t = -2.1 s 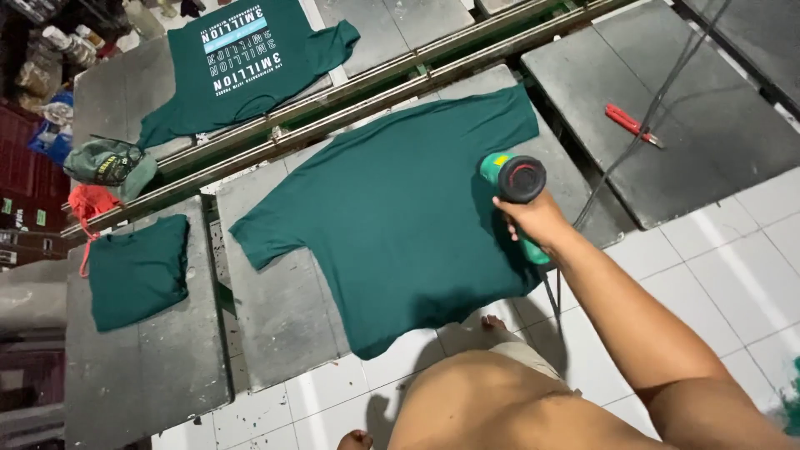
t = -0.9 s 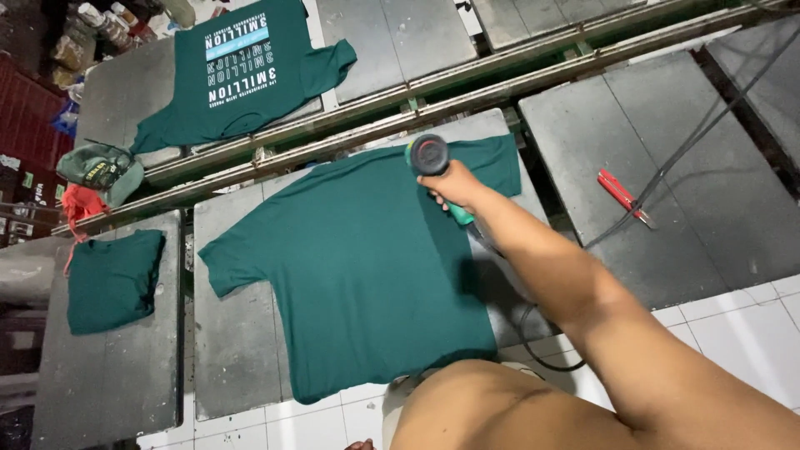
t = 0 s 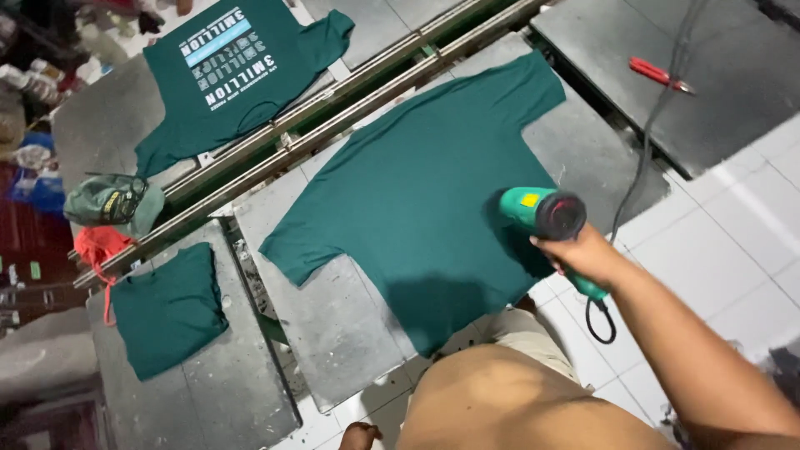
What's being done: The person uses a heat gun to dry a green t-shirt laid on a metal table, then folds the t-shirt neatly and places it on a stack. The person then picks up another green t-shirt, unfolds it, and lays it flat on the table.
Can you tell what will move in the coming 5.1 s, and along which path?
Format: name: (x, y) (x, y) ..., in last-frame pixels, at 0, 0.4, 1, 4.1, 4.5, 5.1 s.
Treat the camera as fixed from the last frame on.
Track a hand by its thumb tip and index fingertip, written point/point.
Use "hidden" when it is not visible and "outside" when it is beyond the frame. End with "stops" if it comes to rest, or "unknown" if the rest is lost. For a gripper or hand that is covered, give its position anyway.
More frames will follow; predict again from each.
green and black heat gun: (544, 215) (523, 294) (462, 270) (441, 288) (452, 301) (464, 305)
left hand: (378, 430)/(380, 435) (379, 413)/(380, 412) outside unknown
right hand: (528, 242)/(547, 254) (521, 309)/(539, 324) (453, 296)/(460, 299) (442, 313)/(442, 311) (450, 327)/(452, 296) (461, 340)/(462, 326)

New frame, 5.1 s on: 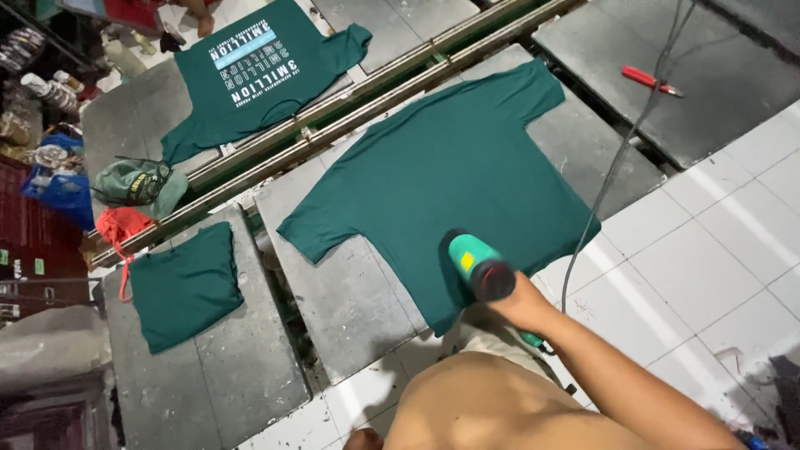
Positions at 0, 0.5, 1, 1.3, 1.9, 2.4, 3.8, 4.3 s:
green and black heat gun: (480, 267) (492, 277) (526, 284) (555, 284) (588, 275) (603, 296) (535, 352) (528, 368)
plain dark green t-shirt: (444, 195) (444, 195) (444, 195) (444, 195) (444, 195) (444, 195) (458, 217) (454, 222)
left hand: (378, 434)/(380, 442) (385, 418)/(383, 421) (387, 419)/(383, 418) (394, 393)/(389, 398) (423, 412)/(421, 417) (465, 400)/(466, 401) (438, 343)/(434, 344) (430, 352)/(431, 348)
right hand: (478, 298)/(478, 289) (485, 308)/(483, 299) (521, 315)/(535, 329) (556, 310)/(567, 320) (572, 306)/(581, 304) (607, 315)/(613, 303) (546, 392)/(542, 385) (540, 409)/(538, 403)

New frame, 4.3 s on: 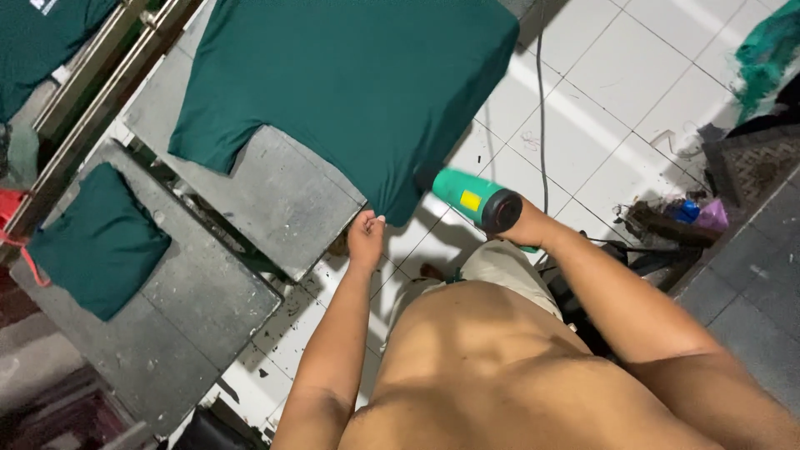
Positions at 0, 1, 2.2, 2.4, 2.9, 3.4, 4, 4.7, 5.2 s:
green and black heat gun: (474, 200) (479, 197) (514, 178) (498, 200) (507, 180) (504, 184) (530, 98) outside outside
plain dark green t-shirt: (356, 69) (344, 56) stops
left hand: (380, 219)/(380, 216) (353, 355)/(352, 354) (360, 353)/(358, 348) (358, 359)/(356, 354) (368, 337)/(369, 334) (374, 353)/(372, 355) (407, 285)/(403, 289) (431, 235)/(429, 240) (421, 210)/(420, 222)
right hand: (491, 231)/(489, 228) (482, 230)/(484, 224) (506, 196)/(505, 203) (492, 220)/(494, 229) (493, 203)/(499, 211) (498, 208)/(507, 222) (523, 135)/(539, 137) (539, 31)/(531, 18) outside

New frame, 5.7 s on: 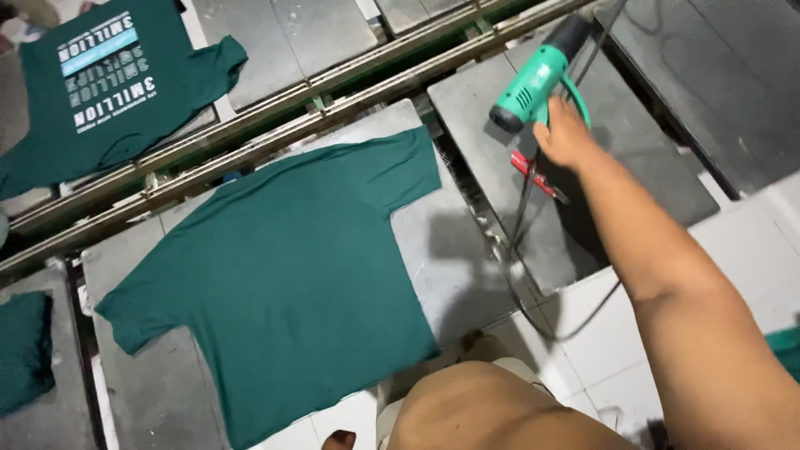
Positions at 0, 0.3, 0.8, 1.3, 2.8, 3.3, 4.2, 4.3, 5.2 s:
green and black heat gun: (535, 86) (524, 100) (526, 99) (534, 101) stops
left hand: (358, 414)/(356, 424) (388, 431)/(389, 436) (388, 417)/(388, 424) (377, 432)/(379, 432) (382, 385)/(387, 383) (409, 353)/(424, 345) (428, 378)/(426, 370) (431, 379)/(430, 369) (418, 407)/(422, 407)
right hand: (533, 128)/(546, 110) (542, 129)/(547, 109) (519, 155)/(540, 111) (433, 257)/(423, 241) (394, 146)/(390, 125) (406, 136)/(408, 129) (402, 130)/(406, 126) (404, 141)/(406, 137) (388, 118)/(399, 120)

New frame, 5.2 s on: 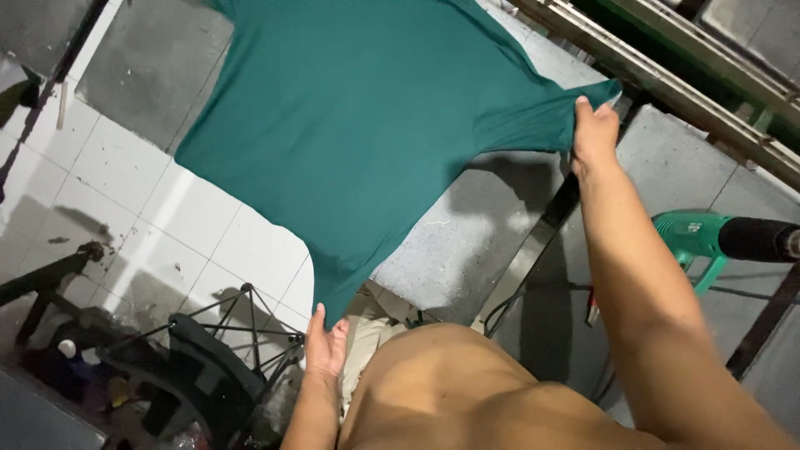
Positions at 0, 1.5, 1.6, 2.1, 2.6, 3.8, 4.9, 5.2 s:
plain dark green t-shirt: (350, 112) (324, 103) (305, 92) (318, 93) (320, 92) (331, 88) (323, 102) (326, 102)
left hand: (323, 306)/(325, 307) (268, 275)/(265, 281) (266, 271)/(262, 275) (259, 249)/(277, 253) (284, 252)/(278, 242) (279, 250)/(286, 251) (212, 306)/(213, 308) (159, 301)/(162, 303)

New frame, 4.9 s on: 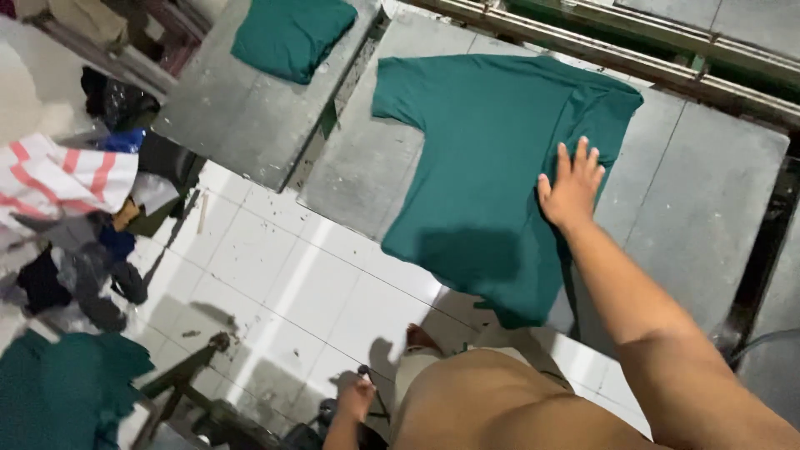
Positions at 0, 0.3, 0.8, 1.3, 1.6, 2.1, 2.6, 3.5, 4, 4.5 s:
plain dark green t-shirt: (500, 181) (502, 181) (502, 181) (502, 181) (504, 173) (507, 170) (508, 179) (507, 181) (503, 193) (516, 192)
left hand: (375, 386)/(372, 389) (325, 384)/(323, 386) (354, 333)/(352, 334) (371, 267)/(364, 254) (388, 266)/(382, 266) (385, 270)/(372, 276) (386, 274)/(382, 278) (385, 280)/(381, 285) (384, 290)/(384, 285) (431, 319)/(433, 306)
right hand: (543, 177)/(563, 146) (545, 190)/(573, 168) (546, 187)/(574, 166) (456, 105)/(456, 93) (397, 85)/(376, 76) (407, 81)/(383, 73) (391, 82)/(383, 80) (463, 24)/(459, 26) (520, 44)/(513, 39) (596, 74)/(586, 77)

